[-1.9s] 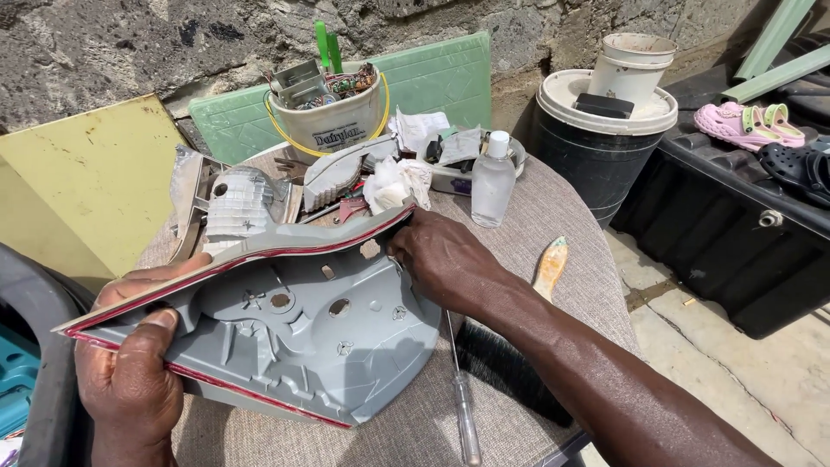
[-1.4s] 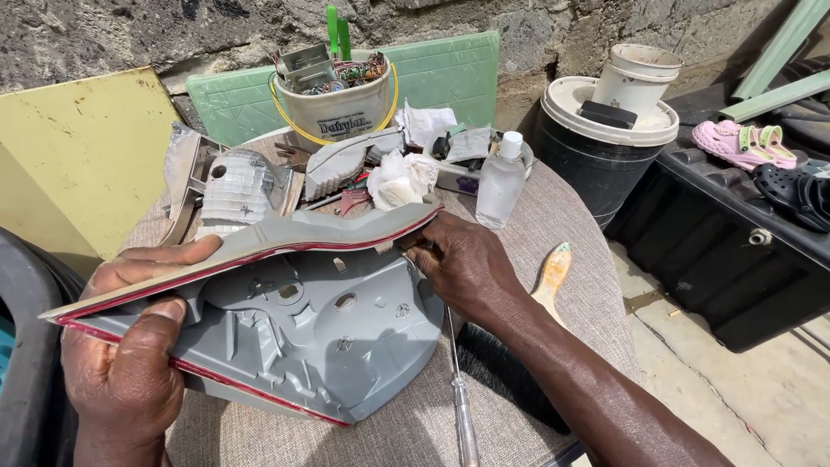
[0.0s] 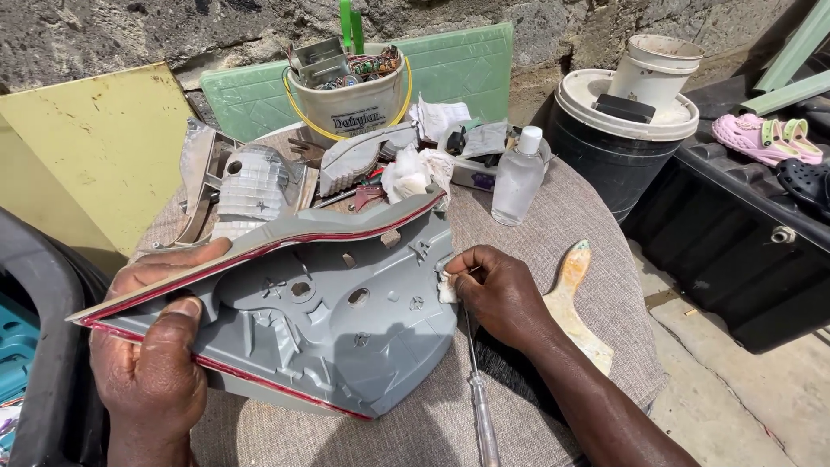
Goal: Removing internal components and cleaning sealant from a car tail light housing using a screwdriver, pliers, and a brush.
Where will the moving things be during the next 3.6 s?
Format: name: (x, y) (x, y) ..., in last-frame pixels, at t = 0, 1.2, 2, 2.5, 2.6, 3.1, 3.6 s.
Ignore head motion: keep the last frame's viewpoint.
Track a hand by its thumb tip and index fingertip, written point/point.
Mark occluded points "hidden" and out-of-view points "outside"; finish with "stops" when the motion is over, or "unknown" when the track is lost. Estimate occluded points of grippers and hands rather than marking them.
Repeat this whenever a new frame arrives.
grey tail light housing with red rim: (305, 309) (308, 299) (308, 306) (299, 301) (300, 296) (295, 299) (286, 307)
small white cloth wad: (447, 287) (468, 289) (447, 303) (433, 271) (444, 255) (442, 267) (464, 277)
left hand: (192, 305)/(208, 252) (199, 304)/(215, 267) (191, 314)/(206, 260) (185, 323)/(194, 275) (187, 322)/(195, 269) (184, 327)/(187, 277) (132, 318)/(135, 327)
right hand: (453, 270)/(448, 268) (470, 286)/(472, 303) (446, 304)/(444, 298) (438, 276)/(435, 262) (443, 265)/(441, 250) (444, 274)/(444, 269) (463, 280)/(455, 261)

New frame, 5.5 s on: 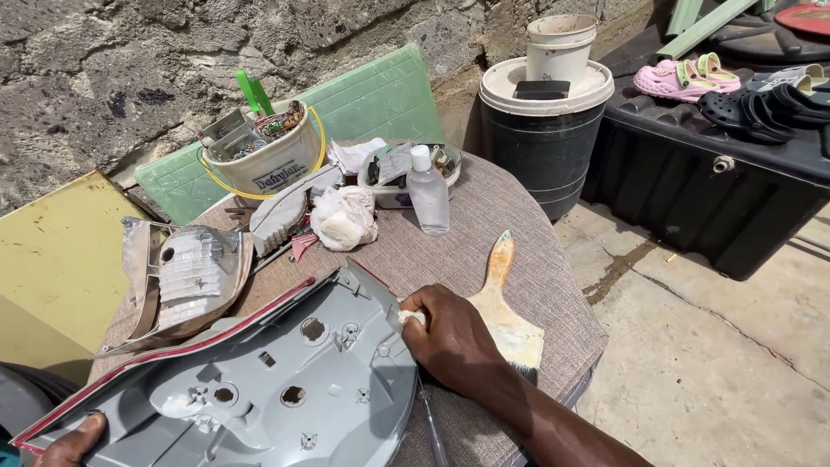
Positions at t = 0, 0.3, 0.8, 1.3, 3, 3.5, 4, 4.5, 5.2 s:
grey tail light housing with red rim: (253, 383) (252, 390) (251, 396) (250, 403) hidden hidden (264, 383) (284, 419) (233, 445)
small white cloth wad: (410, 317) (404, 318) (408, 368) (418, 337) (432, 350) (461, 306) (419, 279) outside outside
left hand: (60, 429)/(47, 419) (100, 420)/(100, 423) (89, 423)/(87, 433) (86, 436)/(81, 462) unknown
right hand: (410, 324)/(404, 321) (403, 322)/(399, 318) (412, 362)/(401, 357) (418, 338)/(412, 335) (439, 357)/(423, 339) (459, 309)/(447, 298) (419, 289)/(412, 272) outside outside

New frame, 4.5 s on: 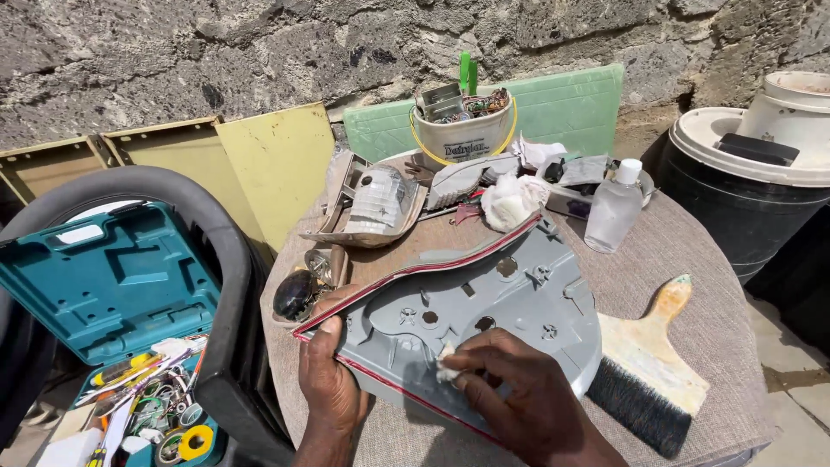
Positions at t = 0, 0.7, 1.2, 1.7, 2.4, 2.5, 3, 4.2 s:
grey tail light housing with red rim: (464, 324) (428, 323) (463, 346) (452, 343) (457, 353) (465, 352) (493, 314) (475, 332)
small white cloth wad: (447, 363) (438, 379) (534, 373) (483, 406) (549, 430) (579, 450) (651, 411) hidden
left hand: (334, 325)/(355, 300) (300, 339)/(348, 307) (294, 385)/(362, 331) (333, 390)/(376, 335) (388, 465)/(364, 337) (398, 462)/(391, 356) (374, 370)/(379, 367) (452, 466)/(392, 450)
right hand: (462, 377)/(446, 361) (448, 379)/(433, 373) (540, 386)/(528, 370) (500, 406)/(478, 399) (559, 406)/(543, 396) (597, 427)/(578, 416) (670, 415)/(660, 390) (486, 405)/(477, 379)

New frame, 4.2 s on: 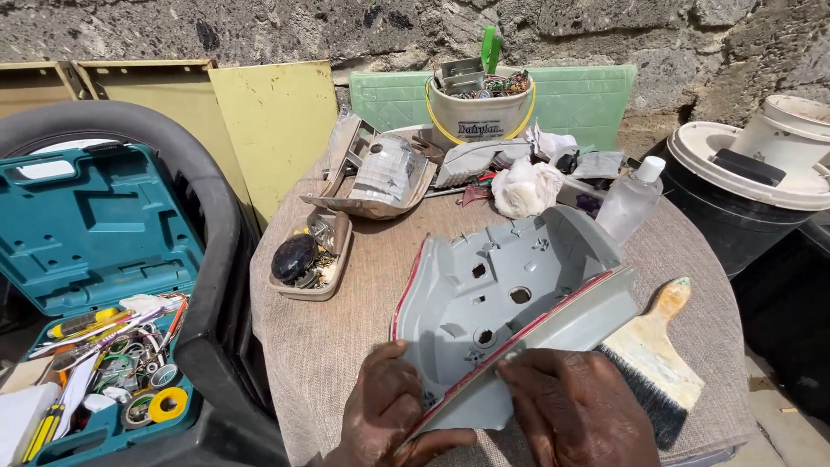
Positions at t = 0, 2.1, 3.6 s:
grey tail light housing with red rim: (499, 309) (501, 310) (498, 292)
small white cloth wad: hidden (602, 307) (638, 294)
left hand: (468, 441)/(403, 421) (521, 442)/(523, 436) (605, 400)/(564, 388)
right hand: (511, 381)/(505, 355) (601, 313)/(599, 296) (646, 288)/(636, 279)

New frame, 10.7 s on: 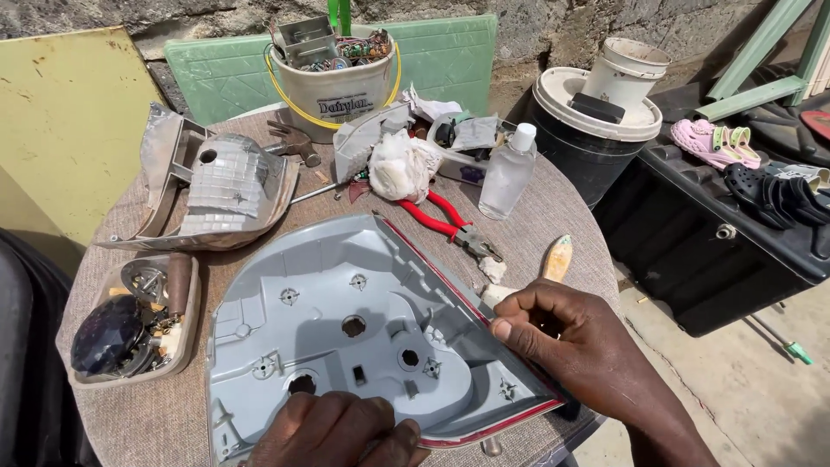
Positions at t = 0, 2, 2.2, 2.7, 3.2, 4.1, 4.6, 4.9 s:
grey tail light housing with red rim: (361, 337) (382, 367) (388, 360) (360, 357) (348, 357) (344, 356) (344, 359) (354, 358)
clear-handled screwdriver: (490, 445) hidden hidden hidden (576, 343) (417, 262) (400, 265) (396, 265)
left hand: (417, 419)/(406, 423) (473, 455)/(472, 404) (329, 308)/(307, 258) (327, 253)/(327, 266) (320, 247)/(319, 267) (337, 274)/(366, 263) (335, 273)/(367, 264) (338, 264)/(366, 269)
right hand: (494, 318)/(499, 327) (451, 277)/(456, 231) (434, 246)/(430, 222) (493, 408)/(490, 372) (609, 374)/(596, 346) (462, 270)/(443, 252) (449, 271)/(430, 254) (444, 274)/(430, 251)

